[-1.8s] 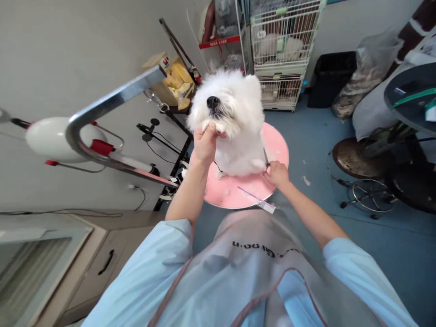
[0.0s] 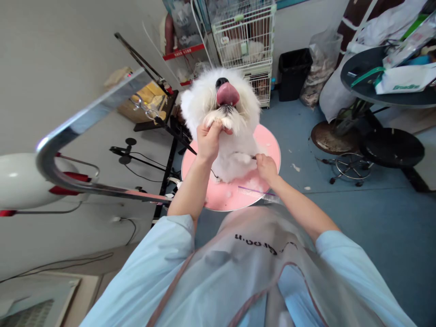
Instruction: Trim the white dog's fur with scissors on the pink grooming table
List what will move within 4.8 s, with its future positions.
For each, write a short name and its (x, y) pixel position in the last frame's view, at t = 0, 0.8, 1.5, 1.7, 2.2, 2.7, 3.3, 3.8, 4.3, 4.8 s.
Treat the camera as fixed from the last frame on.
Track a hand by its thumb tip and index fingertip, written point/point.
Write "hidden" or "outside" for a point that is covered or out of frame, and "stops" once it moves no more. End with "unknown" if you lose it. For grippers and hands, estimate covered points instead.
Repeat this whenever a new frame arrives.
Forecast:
metal grooming scissors: (254, 158) (259, 160) (261, 166) (255, 186) (249, 184) (246, 179) (241, 181) (245, 176) (231, 174) (231, 166)
fluffy white dog: (227, 121) (235, 124) (235, 125) (233, 125) (228, 123) (225, 124) (233, 129) (238, 127) (242, 125) (245, 124)
left hand: (220, 117)/(223, 129) (227, 117)/(229, 129) (223, 114)/(224, 129) (215, 112)/(219, 126) (209, 119)/(215, 132) (205, 128)/(210, 136) (217, 128)/(218, 137) (216, 127)/(214, 138) (221, 125)/(220, 136) (230, 129)/(227, 141)
right hand: (261, 164)/(260, 162) (264, 165)/(262, 162) (261, 172)/(259, 167) (256, 191)/(255, 185) (243, 188)/(247, 182) (244, 186)/(245, 181) (238, 190)/(241, 183) (237, 189)/(241, 182) (222, 179)/(228, 173) (226, 169)/(229, 166)

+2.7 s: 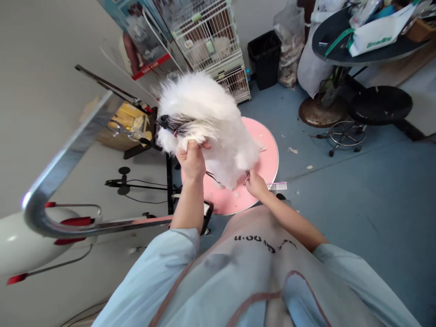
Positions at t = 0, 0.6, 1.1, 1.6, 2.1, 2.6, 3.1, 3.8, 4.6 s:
metal grooming scissors: (247, 175) (243, 179) (246, 172) (231, 174) (228, 167) (231, 163) (239, 162) (237, 164) (241, 162)
fluffy white dog: (210, 127) (220, 129) (224, 126) (228, 124) (230, 121) (229, 123) (227, 126) (223, 133) (225, 135)
left hand: (191, 137)/(199, 143) (203, 133)/(207, 142) (201, 133)/(203, 144) (206, 129)/(209, 141) (217, 131)/(218, 144) (215, 129)/(218, 140) (216, 135)/(217, 146) (218, 142)/(223, 150) (220, 147)/(223, 156)
right hand: (248, 182)/(247, 177) (243, 188)/(244, 181) (241, 187)/(243, 180) (224, 182)/(229, 175) (224, 172)/(227, 167) (227, 169)/(232, 163) (234, 166)/(234, 161) (235, 170)/(235, 163) (239, 173)/(237, 165)

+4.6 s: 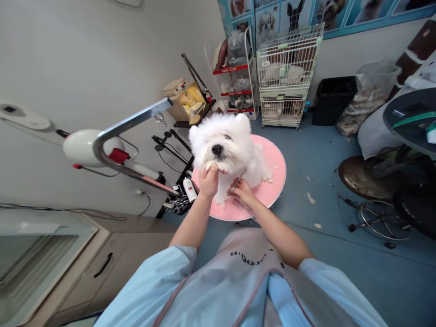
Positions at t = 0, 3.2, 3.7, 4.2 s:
fluffy white dog: (229, 156) (229, 162) stops
long metal grooming comb: hidden (210, 87) (211, 96) (244, 131)
left hand: (217, 163)/(219, 169) (224, 176)/(229, 167) (223, 173)/(228, 164) (222, 169)/(231, 159)
right hand: (228, 189)/(234, 182) (249, 101)/(248, 106) (249, 123)/(251, 126) (259, 148)/(256, 150)

